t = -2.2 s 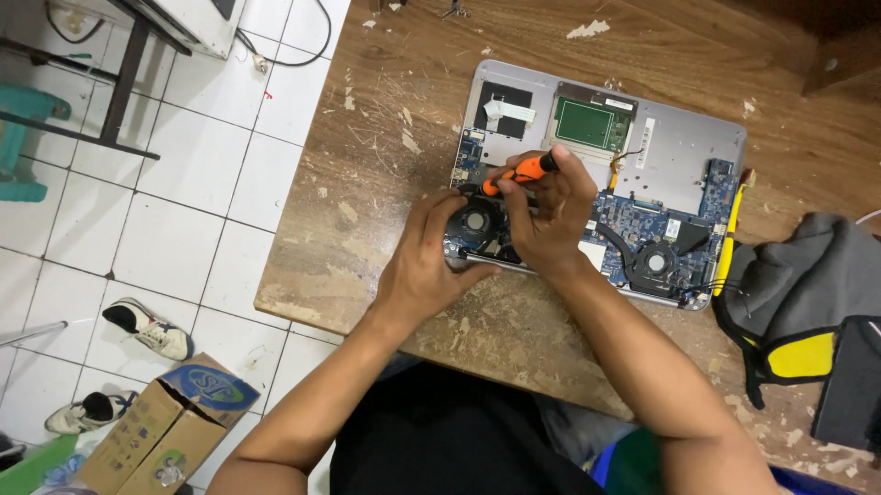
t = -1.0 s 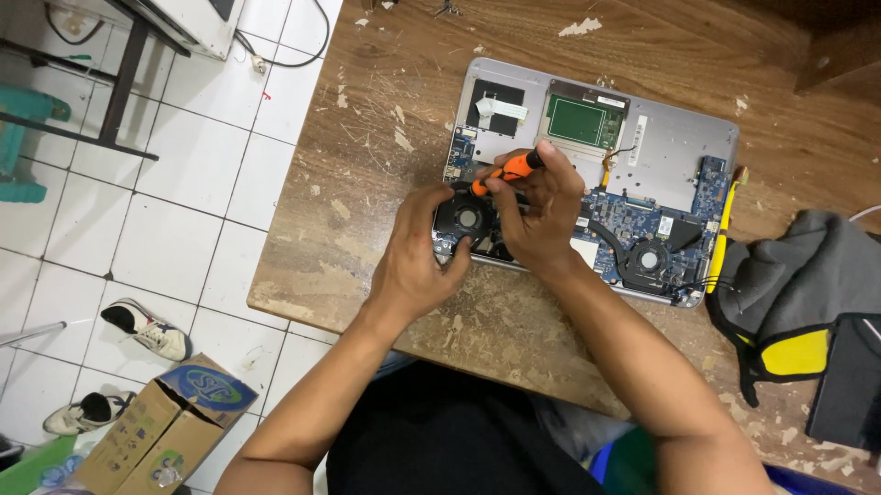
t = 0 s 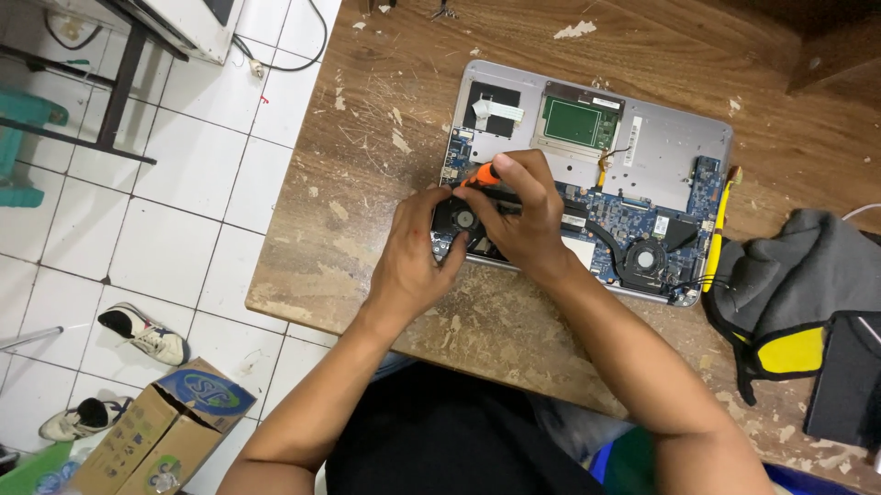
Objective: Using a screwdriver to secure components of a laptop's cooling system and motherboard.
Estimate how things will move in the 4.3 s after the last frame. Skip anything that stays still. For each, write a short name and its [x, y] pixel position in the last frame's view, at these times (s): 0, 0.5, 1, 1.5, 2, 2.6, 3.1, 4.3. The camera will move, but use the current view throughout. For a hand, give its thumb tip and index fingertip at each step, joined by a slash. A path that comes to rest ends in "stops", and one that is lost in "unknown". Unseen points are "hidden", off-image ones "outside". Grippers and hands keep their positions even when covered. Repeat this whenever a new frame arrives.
left hand: [467, 237]/[450, 195] [466, 236]/[456, 195] [467, 237]/[459, 204] [468, 237]/[462, 208] [468, 238]/[465, 214] [463, 230]/[450, 194] [501, 156]/[506, 140] [483, 182]/[496, 163]
right hand: [466, 189]/[500, 150] [473, 189]/[510, 152] [477, 186]/[505, 148] [476, 192]/[511, 145] [474, 193]/[503, 146] [473, 188]/[515, 128] [476, 177]/[477, 123] [479, 186]/[460, 175]

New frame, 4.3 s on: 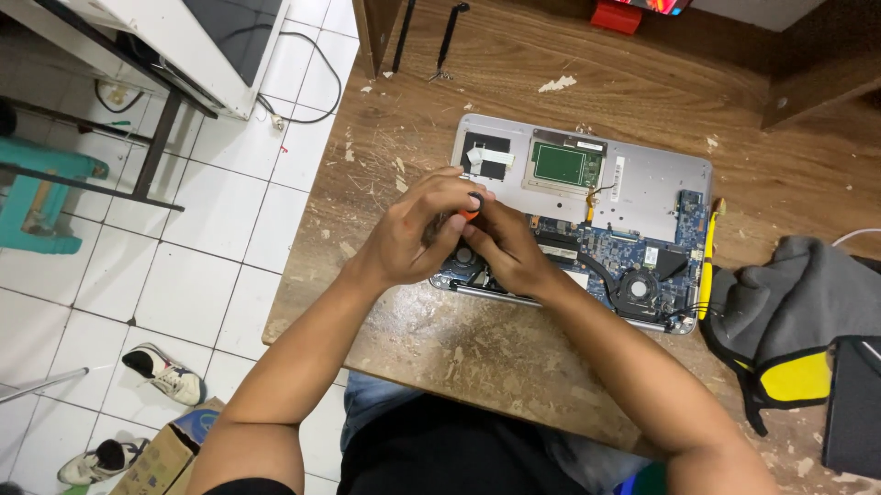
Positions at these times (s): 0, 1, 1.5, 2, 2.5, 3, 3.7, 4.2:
right hand: [471, 225]/[454, 215] [472, 220]/[453, 216] [471, 221]/[453, 216] [468, 224]/[455, 216] [465, 227]/[455, 216] [458, 230]/[450, 214] stops

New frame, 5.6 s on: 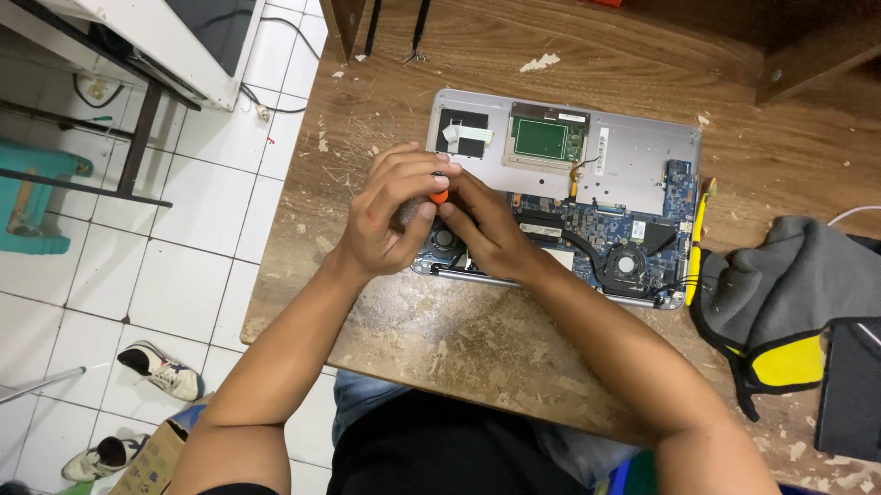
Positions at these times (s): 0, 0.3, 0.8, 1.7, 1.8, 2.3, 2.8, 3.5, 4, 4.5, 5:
left hand: [435, 207]/[449, 182] [437, 208]/[451, 183] [437, 208]/[452, 179] [437, 209]/[452, 179] [438, 209]/[453, 181] [438, 208]/[453, 180] [440, 207]/[454, 181] [440, 208]/[450, 178] [438, 195]/[449, 175] [430, 194]/[435, 181] [443, 200]/[431, 183]
right hand: [443, 198]/[423, 188] [444, 205]/[438, 198] [443, 203]/[432, 195] [442, 205]/[432, 195] [443, 202]/[422, 189] [438, 202]/[421, 188] [435, 215]/[433, 195] [437, 202]/[417, 191] [429, 213]/[425, 192] [431, 212]/[422, 202] [431, 211]/[427, 192]

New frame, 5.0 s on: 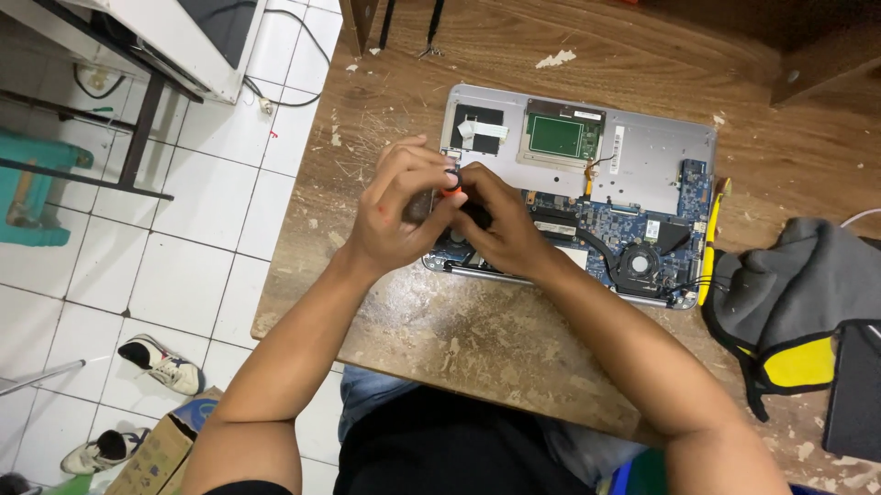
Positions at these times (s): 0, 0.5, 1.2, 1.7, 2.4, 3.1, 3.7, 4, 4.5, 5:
right hand: [449, 207]/[445, 189] [444, 210]/[435, 191] [443, 203]/[425, 186] [450, 207]/[431, 200] [446, 202]/[424, 191] [447, 202]/[424, 192] [446, 208]/[426, 186] [444, 208]/[435, 207] stops

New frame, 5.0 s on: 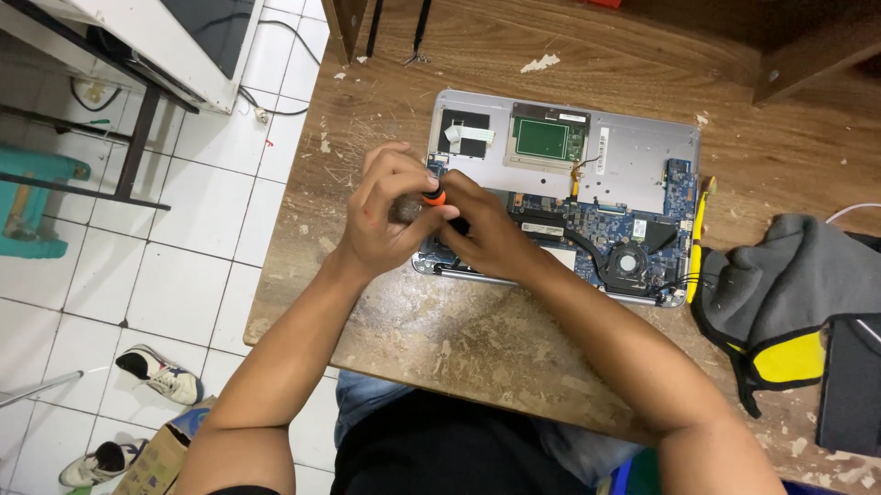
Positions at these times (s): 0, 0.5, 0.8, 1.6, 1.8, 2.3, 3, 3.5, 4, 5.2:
left hand: [455, 208]/[436, 186] [448, 199]/[441, 182] [450, 199]/[443, 182] [451, 199]/[457, 179] [454, 209]/[445, 186] [456, 207]/[446, 187] [451, 201]/[457, 184] [451, 203]/[457, 183] [457, 210]/[449, 180] [454, 208]/[449, 181]
right hand: [430, 217]/[419, 205] [429, 223]/[434, 200] [434, 229]/[441, 206] [438, 222]/[440, 209] stops

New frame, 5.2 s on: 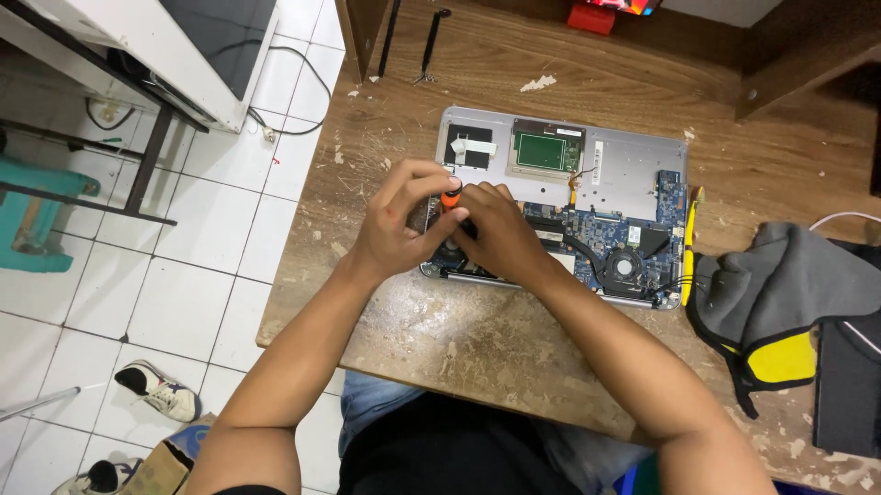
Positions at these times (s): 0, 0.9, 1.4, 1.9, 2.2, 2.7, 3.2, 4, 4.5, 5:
orange and black screwdriver: [450, 199] [455, 195] [462, 170] [455, 179] [452, 183] [455, 174] [454, 178] [454, 174] [458, 183] [450, 185]
left hand: [464, 210]/[459, 184] [473, 207]/[475, 184] [473, 175]/[491, 155] [463, 183]/[474, 164] [467, 193]/[470, 170] [462, 185]/[459, 163] [460, 186]/[462, 167] [464, 183]/[475, 162] [468, 189]/[468, 170] [463, 191]/[462, 175]
right hand: [448, 228]/[449, 219] [447, 225]/[448, 208] [457, 203]/[457, 186] [453, 206]/[459, 188] [460, 211]/[463, 197] [456, 204]/[460, 190] [460, 206]/[459, 189] [454, 201]/[451, 184] [459, 204]/[456, 189] [455, 202]/[454, 190]

